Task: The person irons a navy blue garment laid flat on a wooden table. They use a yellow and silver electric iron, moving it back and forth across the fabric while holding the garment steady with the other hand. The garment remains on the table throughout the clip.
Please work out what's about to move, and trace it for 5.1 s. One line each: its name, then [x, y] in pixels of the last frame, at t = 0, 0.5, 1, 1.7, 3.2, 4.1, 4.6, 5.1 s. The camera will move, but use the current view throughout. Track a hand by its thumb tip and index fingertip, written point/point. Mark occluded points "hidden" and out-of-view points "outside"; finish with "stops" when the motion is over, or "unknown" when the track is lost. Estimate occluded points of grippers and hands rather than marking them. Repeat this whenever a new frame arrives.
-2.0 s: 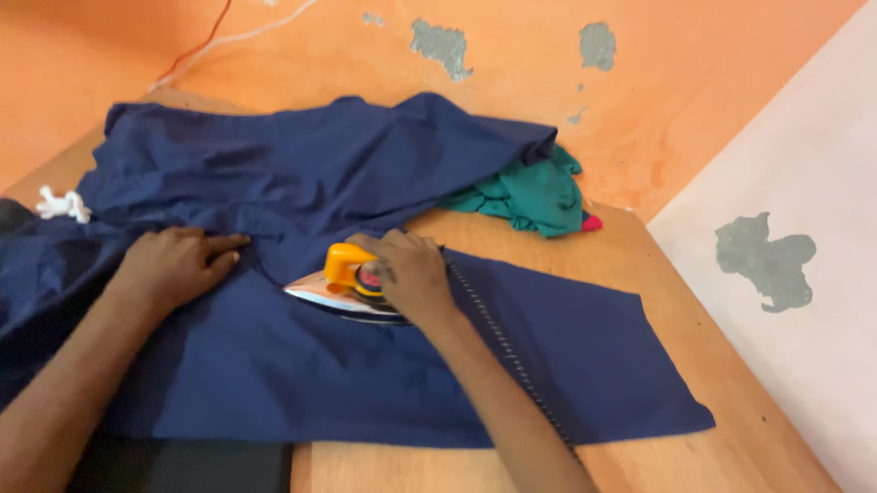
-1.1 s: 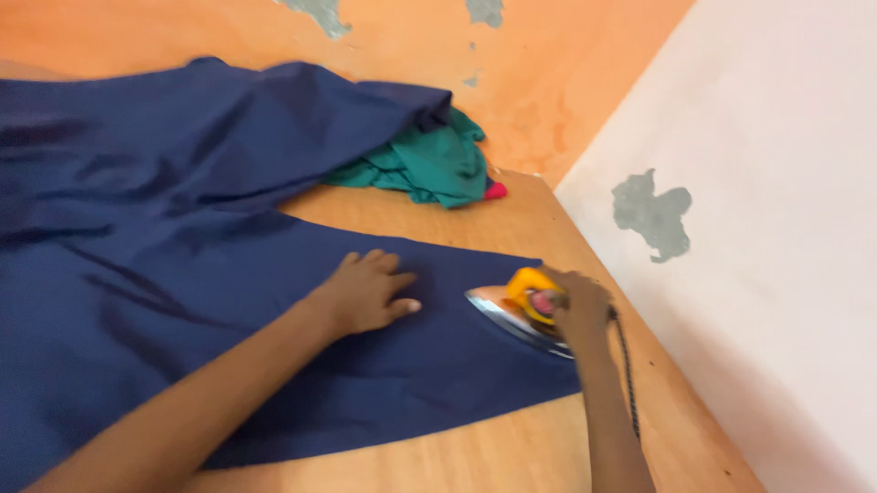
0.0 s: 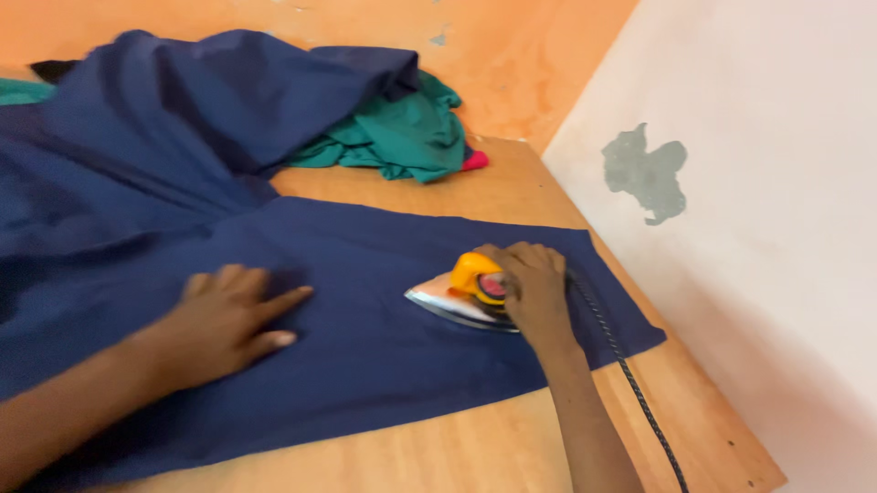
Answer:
yellow and silver electric iron: [484, 293] [377, 279] [345, 236] [247, 299] [433, 331] [464, 270] [405, 261] [336, 247]
navy blue drawstring trousers: [192, 246] [152, 243] [146, 252] stops
left hand: [288, 342]/[304, 294] [41, 373]/[48, 330] [19, 348]/[26, 328] [12, 352]/[24, 330] [12, 346]/[17, 329] outside/[8, 327] [4, 359]/[15, 332] [1, 362]/[10, 337]
right hand: [506, 278]/[486, 252] [403, 251]/[375, 225] [342, 222]/[333, 192] [261, 285]/[224, 259] [453, 318]/[429, 289] [490, 248]/[463, 225] [427, 241]/[405, 215] [356, 225]/[331, 201]

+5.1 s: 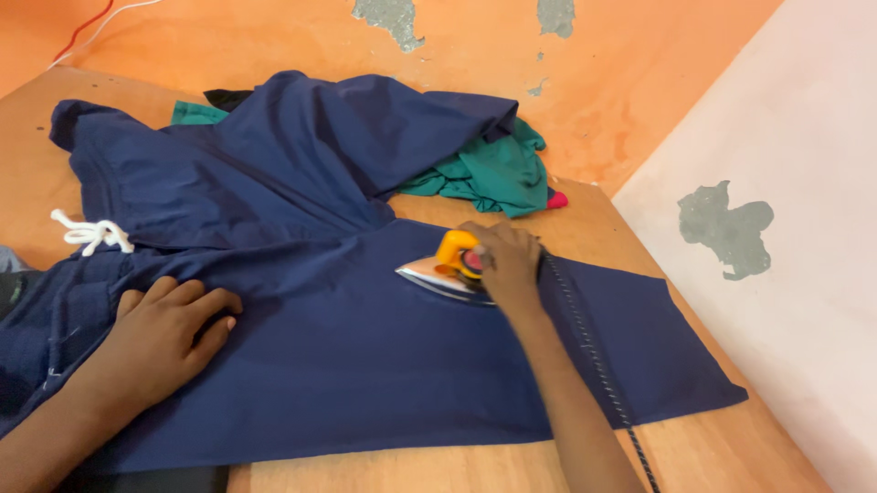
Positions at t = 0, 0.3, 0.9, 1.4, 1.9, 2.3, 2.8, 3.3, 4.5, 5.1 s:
yellow and silver electric iron: [465, 268] [472, 257] [406, 259] [330, 275] [321, 276] [384, 296] [403, 339] [442, 364] [548, 344] [560, 357]
left hand: [233, 326]/[237, 308] [234, 327]/[236, 309] [171, 296]/[171, 287] [145, 291]/[134, 265] [121, 307]/[94, 304] [122, 303]/[89, 310] [124, 299]/[95, 309] [121, 278]/[105, 290] [277, 358]/[290, 326] [277, 355]/[284, 323]
right hand: [483, 250]/[466, 228] [483, 244]/[473, 214] [416, 243]/[395, 217] [350, 250]/[315, 225] [340, 252]/[310, 230] [397, 272]/[375, 258] [413, 311]/[390, 294] [449, 341]/[418, 320] [566, 298]/[561, 310] [588, 311]/[581, 318]

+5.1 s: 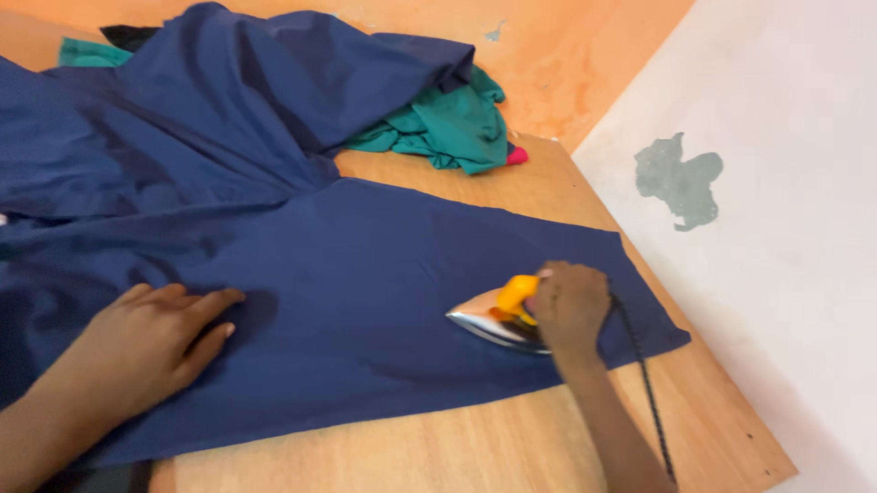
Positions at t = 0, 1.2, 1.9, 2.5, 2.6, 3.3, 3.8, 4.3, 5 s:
yellow and silver electric iron: [522, 315] [530, 343] [604, 322] [598, 324] [597, 323] [601, 291] [583, 264] [559, 244] [476, 225]
left hand: [230, 327]/[236, 294] [224, 332]/[232, 299] [225, 326]/[231, 295] [225, 325]/[231, 293] [224, 323]/[232, 291] [234, 332]/[241, 298] [234, 330]/[245, 297] [241, 322]/[254, 287] [237, 323]/[248, 289]
right hand: [549, 270]/[542, 277] [542, 308]/[548, 308] [629, 284]/[620, 293] [622, 284]/[611, 291] [626, 287]/[613, 296] [625, 255]/[617, 270] [604, 225]/[604, 234] [575, 204]/[576, 216] [482, 182]/[488, 196]

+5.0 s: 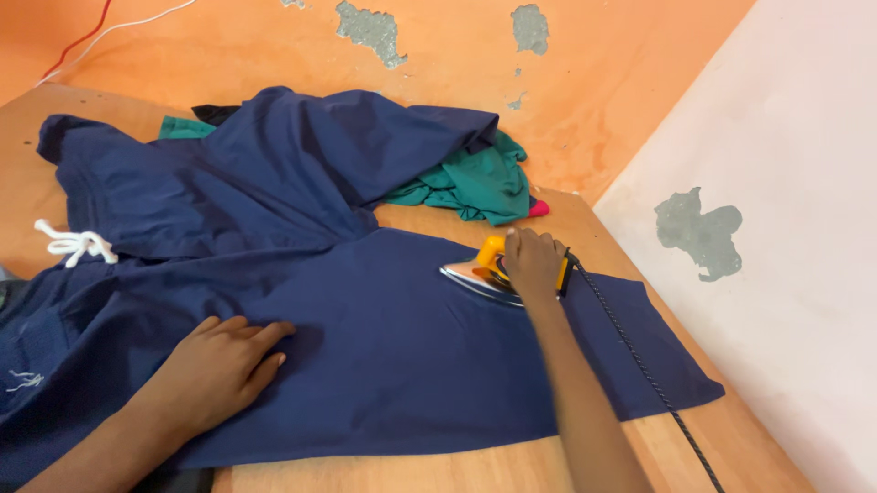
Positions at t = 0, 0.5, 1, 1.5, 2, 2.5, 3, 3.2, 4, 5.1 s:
yellow and silver electric iron: [502, 271] [431, 264] [407, 246] [370, 263] [331, 274] [315, 291] [345, 315] [353, 344] [362, 397] [563, 376]
left hand: [279, 361]/[290, 330] [279, 361]/[289, 328] [280, 361]/[290, 328] [222, 318]/[203, 285] [190, 304]/[181, 287] [213, 328]/[216, 302] [205, 320]/[205, 302] [209, 322]/[203, 301] [212, 324]/[204, 296] [339, 365]/[353, 337]
right hand: [507, 231]/[513, 244] [438, 223]/[444, 227] [410, 212]/[424, 219] [365, 220]/[379, 226] [315, 235]/[331, 245] [300, 250]/[313, 252] [339, 276]/[344, 280] [338, 315]/[340, 313] [358, 361]/[365, 353] [573, 339]/[563, 334]

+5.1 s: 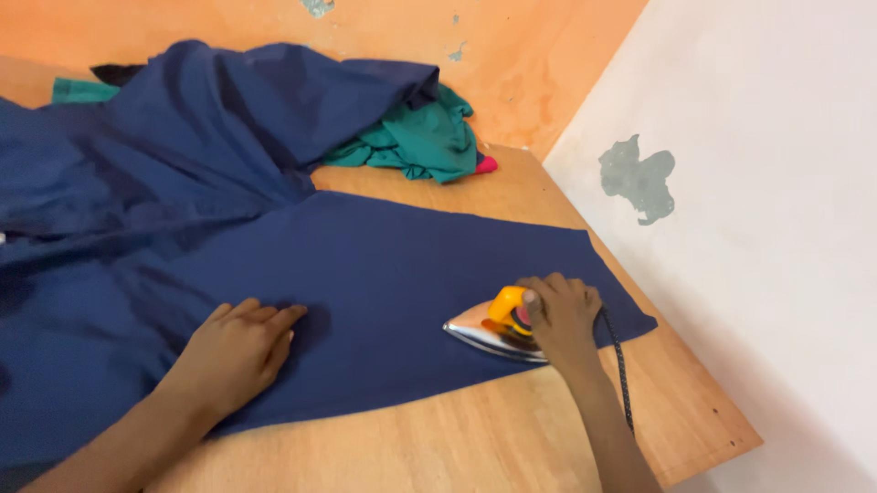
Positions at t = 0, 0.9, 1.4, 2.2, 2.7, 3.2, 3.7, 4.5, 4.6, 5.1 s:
yellow and silver electric iron: [515, 326] [580, 321] [602, 273] [569, 253] [537, 242] [462, 239] [399, 234] [415, 237] [444, 233] [402, 273]
left hand: [291, 338]/[305, 309] [289, 342]/[302, 309] [292, 340]/[306, 306] [289, 351]/[307, 312] [289, 356]/[306, 315] [292, 362]/[305, 323] [154, 273]/[155, 247] [164, 265]/[156, 238] [202, 279]/[203, 245] [368, 421]/[381, 382]
right hand: [523, 291]/[514, 287] [598, 285]/[590, 293] [603, 255]/[612, 245] [575, 231]/[578, 227] [542, 217]/[546, 212] [468, 205]/[468, 208] [400, 200]/[405, 204] [417, 201]/[417, 202] [445, 198]/[446, 199] [404, 242]/[404, 240]

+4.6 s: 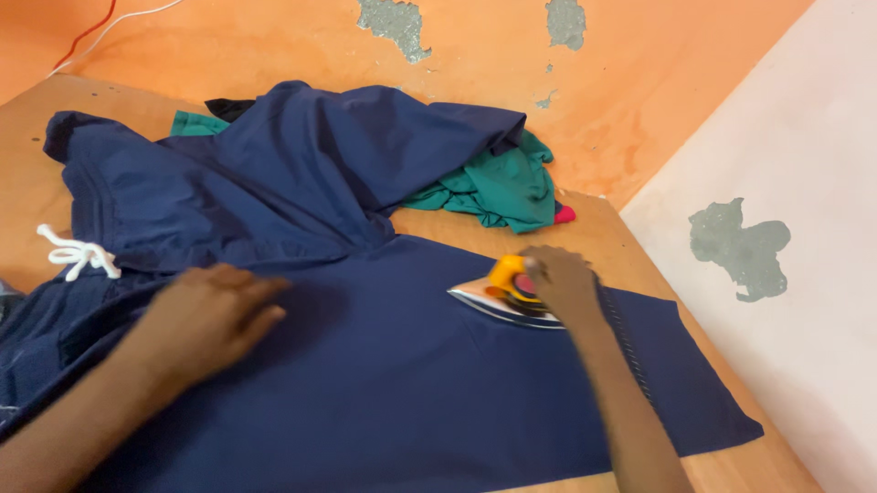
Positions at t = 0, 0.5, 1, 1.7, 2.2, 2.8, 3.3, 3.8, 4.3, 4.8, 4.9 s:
yellow and silver electric iron: [518, 292] [471, 331] [516, 365] [575, 407] [542, 412] [482, 390] [450, 375] [441, 325] [435, 306] [393, 341] [407, 337]
left hand: [281, 316]/[287, 281] [419, 492]/[436, 448] outside/[457, 477] outside/[462, 489] outside/[465, 486] outside/[468, 489] outside/[440, 489] [245, 301]/[235, 297] [236, 298]/[238, 289] [234, 298]/[235, 291] [241, 300]/[236, 290]
right hand: [524, 256]/[524, 256] [478, 300]/[477, 295] [525, 333]/[524, 322] [580, 355]/[588, 368] [550, 356]/[567, 376] [485, 334]/[504, 348] [449, 315]/[467, 335] [443, 267]/[461, 294] [431, 244]/[450, 271] [383, 282]/[409, 308] [393, 273]/[417, 300]

